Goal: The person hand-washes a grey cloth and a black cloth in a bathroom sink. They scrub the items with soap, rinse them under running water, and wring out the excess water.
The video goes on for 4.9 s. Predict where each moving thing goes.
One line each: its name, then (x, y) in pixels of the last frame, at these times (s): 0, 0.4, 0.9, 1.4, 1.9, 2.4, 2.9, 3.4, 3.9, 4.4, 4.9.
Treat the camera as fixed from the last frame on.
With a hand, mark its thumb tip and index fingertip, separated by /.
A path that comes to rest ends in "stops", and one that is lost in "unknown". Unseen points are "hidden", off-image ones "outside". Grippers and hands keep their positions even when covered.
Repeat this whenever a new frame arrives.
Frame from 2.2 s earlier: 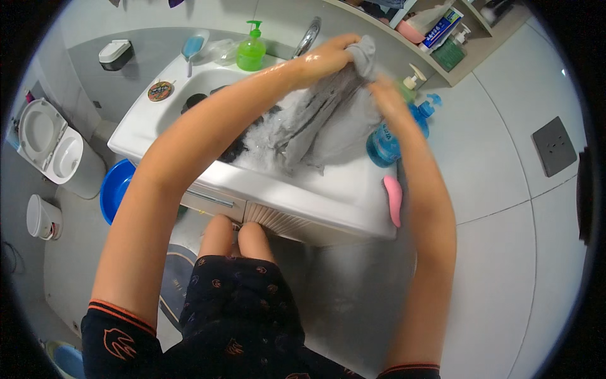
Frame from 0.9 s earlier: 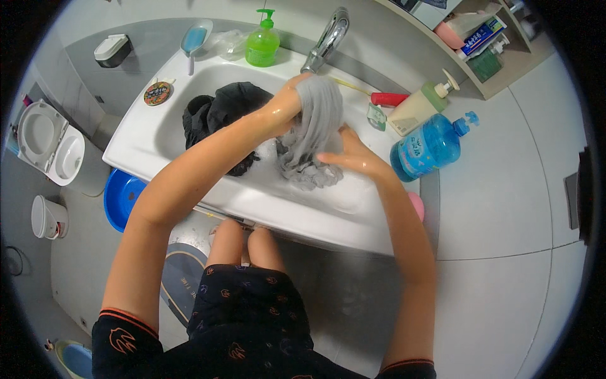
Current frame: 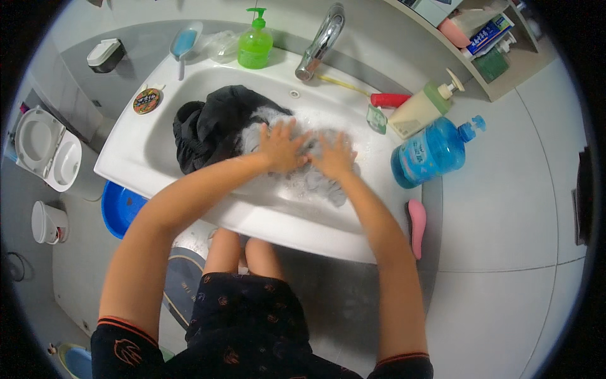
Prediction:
grey cloth: (312, 163) (290, 152) (332, 120) (305, 160) (291, 147) (308, 144) (323, 145) (295, 163) (308, 151) (362, 103) (315, 143)
left hand: (299, 161)/(305, 134) (279, 154)/(282, 145) (333, 85)/(340, 71) (280, 134)/(296, 114) (274, 150)/(273, 143) (304, 120)/(310, 104) (325, 105)/(324, 90) (295, 171)/(293, 150) (304, 151)/(297, 130) (341, 127)/(331, 118) (288, 121)/(287, 106)
right hand: (310, 157)/(326, 134) (299, 156)/(304, 149) (365, 91)/(376, 71) (321, 153)/(330, 128) (298, 151)/(301, 137) (328, 130)/(336, 109) (343, 114)/(350, 85) (305, 158)/(309, 151) (319, 128)/(322, 131) (438, 39)/(413, 37) (357, 110)/(365, 105)

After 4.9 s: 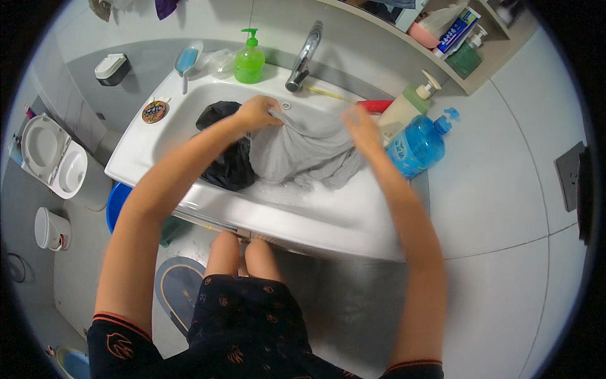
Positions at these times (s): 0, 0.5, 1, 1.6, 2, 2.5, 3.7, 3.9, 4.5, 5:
grey cloth: (305, 149) (300, 161) (310, 141) (270, 164) (292, 174) (281, 156) (278, 166) (292, 160) (298, 150) (288, 162)
left hand: (280, 130)/(279, 117) (298, 170)/(298, 156) (277, 103)/(300, 110) (284, 131)/(296, 134) (291, 140)/(302, 150) (272, 120)/(271, 124) (280, 131)/(280, 113) (295, 172)/(301, 150) (283, 125)/(289, 127) (271, 128)/(266, 110)
right hand: (341, 116)/(349, 112) (299, 173)/(309, 163) (350, 122)/(339, 119) (256, 143)/(266, 135) (292, 125)/(303, 125) (294, 175)/(303, 155) (295, 187)/(300, 154) (315, 175)/(324, 147) (331, 140)/(329, 142) (305, 185)/(304, 166)

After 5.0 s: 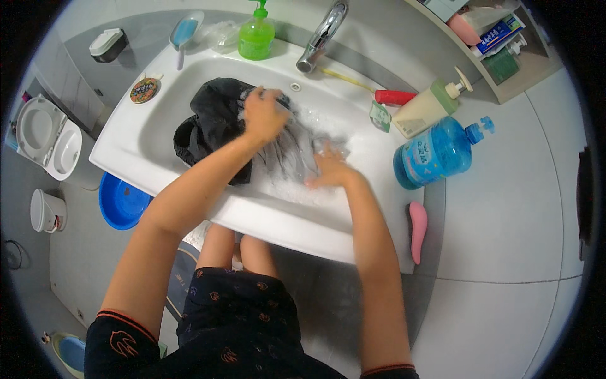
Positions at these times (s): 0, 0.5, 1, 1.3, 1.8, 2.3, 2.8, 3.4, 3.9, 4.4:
grey cloth: (294, 150) (301, 146) (279, 128) (283, 114) (308, 148) (306, 139) (291, 126) (308, 150) (316, 149) (279, 136)
left hand: (277, 110)/(273, 90) (300, 109)/(286, 114) (293, 107)/(308, 115) (289, 108)/(305, 115) (306, 119)/(303, 108) (301, 103)/(294, 110) (300, 108)/(315, 116) (314, 115)/(314, 105) (298, 113)/(290, 109) (281, 98)/(300, 114)
right hand: (311, 176)/(311, 155) (330, 148)/(324, 136) (282, 126)/(288, 117) (257, 142)/(261, 126) (324, 136)/(341, 126) (320, 143)/(325, 125) (277, 119)/(286, 116) (333, 136)/(343, 128) (319, 138)/(328, 126) (259, 141)/(271, 120)

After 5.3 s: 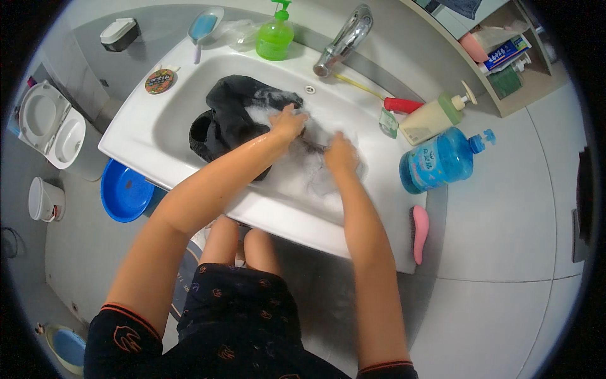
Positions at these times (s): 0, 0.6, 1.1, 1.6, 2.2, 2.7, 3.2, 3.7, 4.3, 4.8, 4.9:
grey cloth: (319, 156) (318, 137) (309, 148) (308, 165) (322, 159) (309, 157) (304, 131) (314, 156) (305, 163) (304, 144) (298, 154)
left hand: (308, 115)/(292, 108) (304, 103)/(327, 111) (313, 112)/(324, 118) (303, 111)/(300, 112) (300, 109)/(293, 112) (298, 115)/(291, 122) (303, 97)/(315, 110) (316, 118)/(314, 122) (296, 100)/(295, 115) (303, 108)/(308, 118) (304, 110)/(314, 121)
right hand: (324, 153)/(335, 135) (342, 118)/(342, 93) (316, 113)/(321, 113) (308, 153)/(315, 142) (339, 148)/(352, 137) (319, 154)/(318, 139) (272, 147)/(269, 140) (332, 128)/(344, 124) (316, 128)/(311, 130) (260, 142)/(266, 142) (279, 125)/(286, 127)

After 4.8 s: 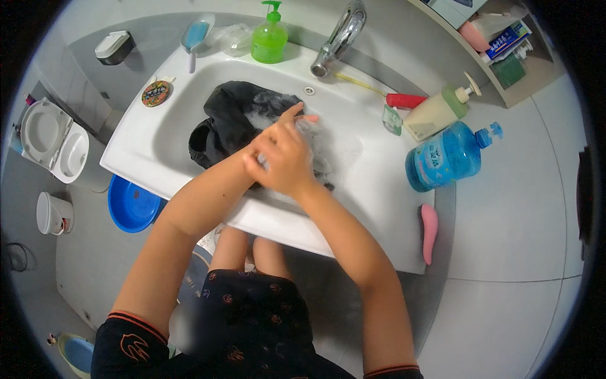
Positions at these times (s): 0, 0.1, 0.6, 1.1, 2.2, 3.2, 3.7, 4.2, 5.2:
grey cloth: (305, 147) (299, 158) (298, 156) (310, 161) (331, 132) (323, 142) (337, 134) (345, 144) (321, 143)
left hand: (302, 110)/(308, 119) (303, 111)/(314, 122) (302, 105)/(291, 92) (315, 123)/(309, 118) (326, 102)/(349, 107) (319, 104)/(339, 112) (317, 120)/(325, 106) (331, 125)/(344, 118) (320, 116)/(321, 118)
right hand: (258, 150)/(265, 149) (278, 130)/(285, 132) (319, 176)/(326, 144) (333, 177)/(343, 163) (369, 120)/(351, 120) (319, 171)/(334, 109) (359, 126)/(347, 118) (368, 128)/(350, 123) (335, 125)/(337, 126)

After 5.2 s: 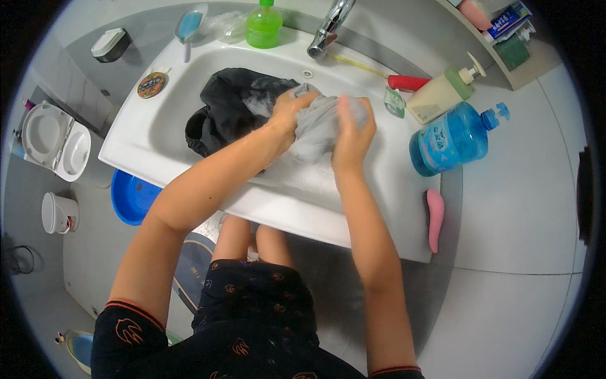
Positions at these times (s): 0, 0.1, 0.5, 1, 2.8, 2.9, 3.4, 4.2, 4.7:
grey cloth: (320, 125) (331, 124) (355, 163) (353, 159) hidden (128, 182) stops
black cloth: (229, 109) (229, 109) (229, 109) (229, 109) (234, 122) (259, 117) (304, 148) (293, 136) (288, 120)
left hand: (319, 97)/(320, 101) (324, 99)/(317, 97) (351, 164)/(352, 155) (350, 160)/(358, 141) (213, 110)/(212, 91) (241, 144)/(243, 104) (283, 183)/(304, 136) (297, 95)/(287, 74) (297, 139)/(299, 112)
right hand: (333, 106)/(337, 107) (358, 101)/(348, 102) (320, 133)/(319, 129) (350, 118)/(345, 121) (250, 143)/(249, 106) (268, 144)/(274, 127) (346, 185)/(329, 146) (337, 129)/(348, 116) (307, 132)/(316, 116)

